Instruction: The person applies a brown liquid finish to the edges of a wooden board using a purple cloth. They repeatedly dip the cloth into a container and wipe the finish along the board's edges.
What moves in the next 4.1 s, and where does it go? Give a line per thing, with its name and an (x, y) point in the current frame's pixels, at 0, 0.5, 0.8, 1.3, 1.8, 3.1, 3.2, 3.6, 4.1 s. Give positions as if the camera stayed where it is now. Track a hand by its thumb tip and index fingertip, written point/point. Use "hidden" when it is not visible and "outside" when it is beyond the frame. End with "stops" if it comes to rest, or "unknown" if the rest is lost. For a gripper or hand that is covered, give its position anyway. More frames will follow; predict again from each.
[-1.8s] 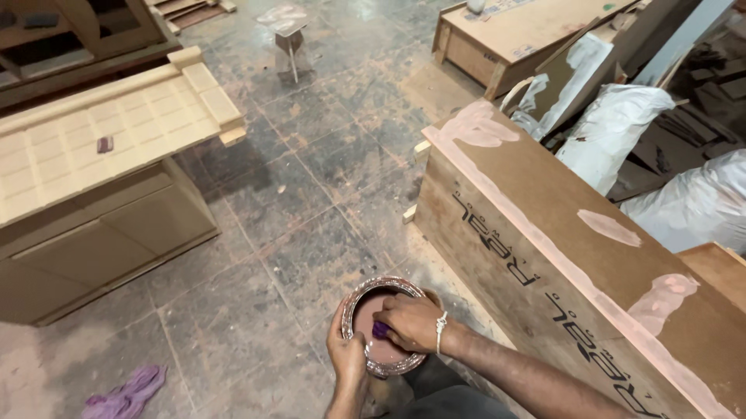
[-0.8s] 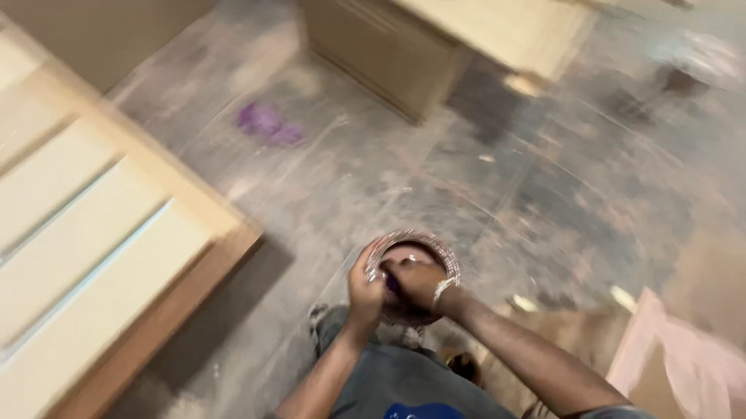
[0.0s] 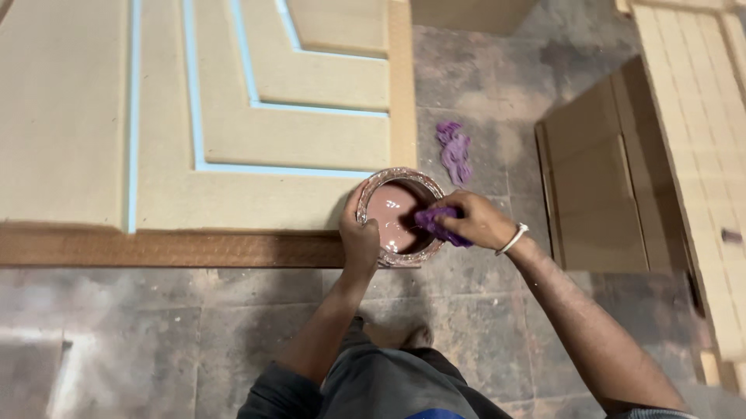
round can of brown finish: (400, 218) (364, 179) (352, 141) (345, 122) stops
wet purple cloth wad: (441, 225) (421, 174) (422, 168) (403, 183) (402, 179) (404, 231) (411, 255) (413, 159) (405, 188)
left hand: (371, 224)/(370, 182) (342, 197)/(317, 166) (343, 166)/(306, 147) (325, 134)/(293, 142) (347, 210)/(332, 207) (423, 282)/(414, 280) stops
right hand: (439, 219)/(434, 210) (426, 161)/(407, 155) (428, 162)/(411, 162) (407, 191)/(397, 177) (404, 186)/(394, 172) (418, 237)/(402, 240) (429, 252)/(413, 258) (428, 162)/(410, 163) (418, 186)/(405, 189)

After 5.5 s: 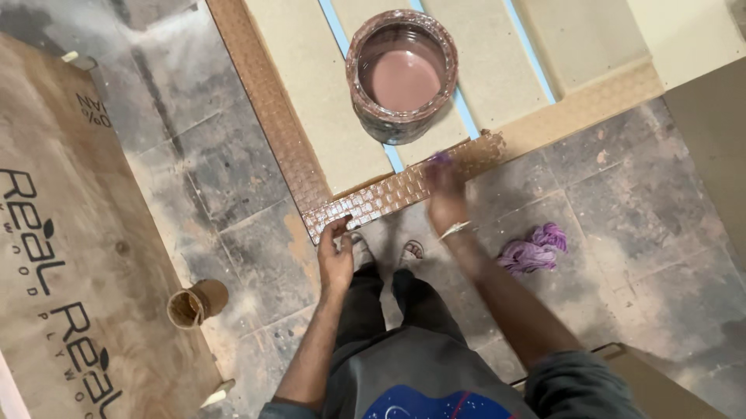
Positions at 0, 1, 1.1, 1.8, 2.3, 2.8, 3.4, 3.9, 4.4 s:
wet purple cloth wad: (438, 165) (398, 100) (406, 87) (449, 164) (455, 161) (444, 164) (432, 171) (485, 148) (495, 162)
left hand: (347, 235)/(343, 223) (376, 168)/(380, 157) (378, 167)/(383, 158) (415, 222)/(416, 214) (417, 228)/(419, 220) (407, 234)/(411, 226) (407, 232)/(411, 224) (394, 239)/(398, 231) (391, 236)/(393, 229)
right hand: (434, 180)/(428, 163) (404, 86)/(381, 72) (418, 73)/(385, 62) (456, 160)/(432, 141) (459, 174)/(440, 155) (450, 179)/(434, 158) (430, 181)/(426, 168) (488, 165)/(473, 153) (490, 176)/(480, 169)

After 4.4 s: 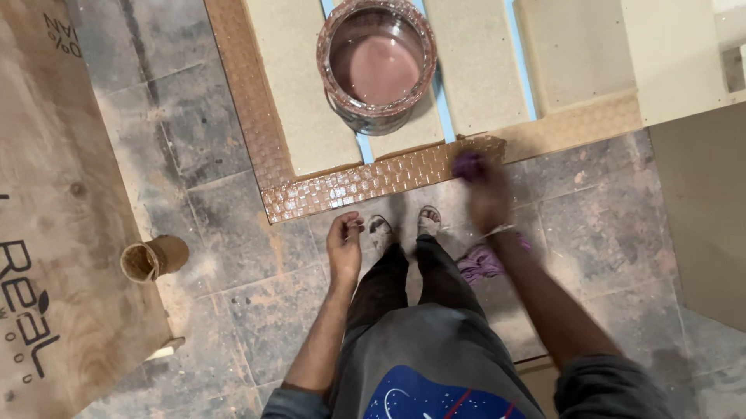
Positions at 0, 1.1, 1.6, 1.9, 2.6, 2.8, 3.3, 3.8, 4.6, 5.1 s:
wet purple cloth wad: (469, 165) (302, 196) (448, 159) (325, 187) (567, 123) (530, 134) (474, 144) (380, 59) (412, 43) (399, 63)
left hand: (353, 222)/(356, 215) (290, 258)/(276, 249) (312, 244)/(306, 234) (296, 245)/(288, 236) (389, 199)/(388, 193) (416, 189)/(417, 180) (399, 182)/(394, 177) (383, 132)/(371, 133) (378, 131)/(362, 118) (387, 148)/(368, 136)
right hand: (462, 178)/(453, 170) (301, 213)/(290, 194) (450, 177)/(437, 152) (332, 208)/(314, 189) (568, 147)/(564, 120) (524, 157)/(525, 127) (487, 137)/(464, 127) (367, 42)/(358, 40) (379, 34)/(387, 31) (392, 43)/(378, 53)

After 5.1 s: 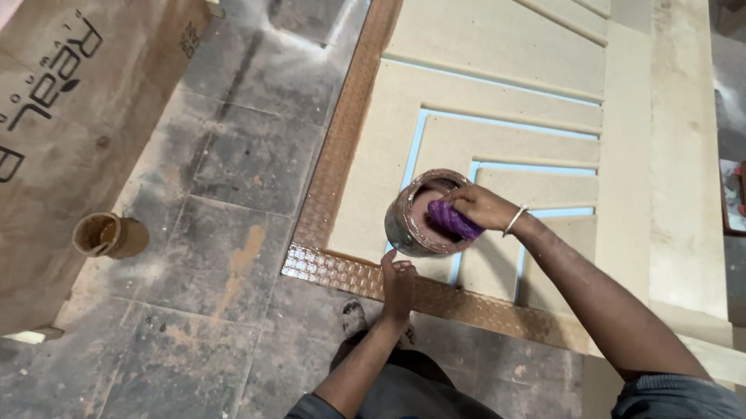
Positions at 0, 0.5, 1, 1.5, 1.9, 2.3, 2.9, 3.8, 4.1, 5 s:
wet purple cloth wad: (452, 219) (445, 210) (464, 211) (500, 309) (498, 307) (510, 311) (512, 311) (536, 329) (497, 326) (559, 329)
left hand: (410, 267)/(399, 249) (415, 269)/(405, 249) (414, 282)/(409, 269) (450, 319)/(452, 309) (452, 327)/(456, 318) (446, 328)/(450, 319) (447, 324)/(451, 316) (419, 323)/(420, 316) (436, 328)/(439, 322) (446, 328)/(446, 320)
right hand: (455, 206)/(440, 204) (449, 214)/(444, 205) (480, 210)/(466, 192) (497, 316)/(491, 300) (498, 320)/(495, 304) (507, 321)/(503, 306) (509, 321)/(509, 306) (530, 330)/(526, 326) (503, 347)/(498, 325) (556, 345)/(557, 325)

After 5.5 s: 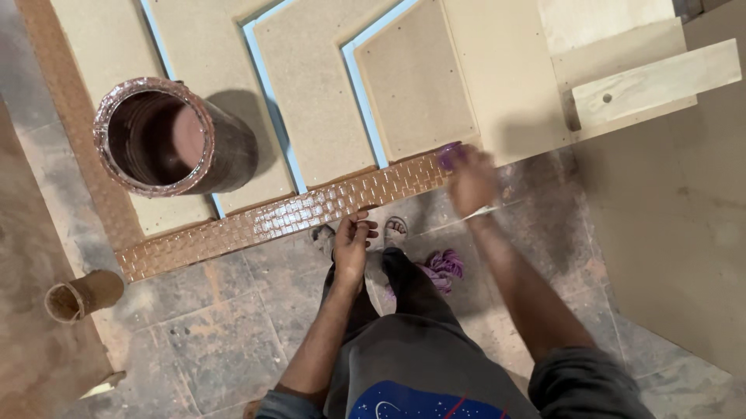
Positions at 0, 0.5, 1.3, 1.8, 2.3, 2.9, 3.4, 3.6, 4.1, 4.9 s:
wet purple cloth wad: (451, 156) (447, 156) (489, 137) (398, 164) (466, 152) (481, 163) (494, 166) (506, 156) (409, 175) (188, 244)
left hand: (364, 225)/(366, 215) (371, 227)/(374, 219) (378, 223)/(382, 217) (368, 229)/(373, 221) (370, 229)/(374, 222) (366, 228)/(371, 224) (378, 229)/(383, 223) (375, 231)/(380, 224) (344, 230)/(342, 221) (200, 308)/(198, 299)
right hand: (453, 174)/(447, 151) (456, 164)/(448, 150) (493, 154)/(486, 136) (405, 178)/(403, 158) (461, 162)/(460, 146) (476, 185)/(470, 162) (499, 186)/(489, 167) (502, 175)/(498, 152) (426, 196)/(421, 177) (189, 271)/(171, 259)

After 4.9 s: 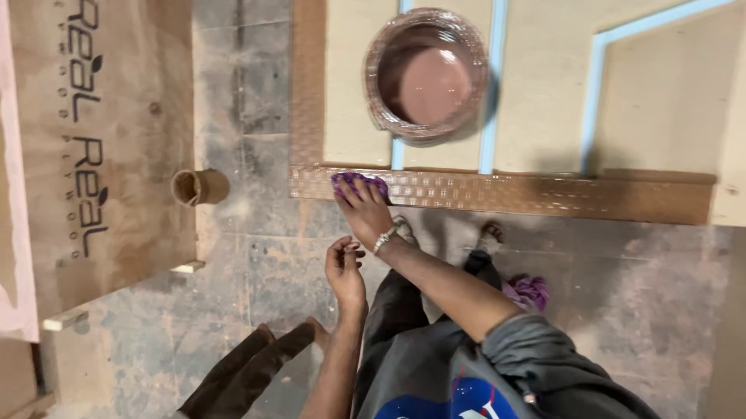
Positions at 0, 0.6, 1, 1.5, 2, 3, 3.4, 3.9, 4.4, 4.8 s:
wet purple cloth wad: (358, 185) (496, 187) (491, 111) (416, 79) (472, 148) (612, 228) (548, 219) (615, 218) (643, 220) (669, 222)
left hand: (350, 249)/(350, 240) (347, 217)/(352, 210) (384, 185)/(394, 179) (376, 172)/(385, 167) (375, 166)/(385, 168) (597, 181)/(620, 177) (616, 185)/(636, 181) (609, 192)/(631, 184) (608, 195)/(631, 185) (611, 199)/(635, 186)
right hand: (350, 211)/(339, 193) (507, 205)/(496, 181) (507, 110)/(498, 72) (422, 78)/(423, 58) (484, 163)/(491, 133) (605, 224)/(626, 230) (535, 219)/(567, 218) (595, 220)/(628, 218) (626, 222)/(659, 220) (642, 222)/(681, 229)

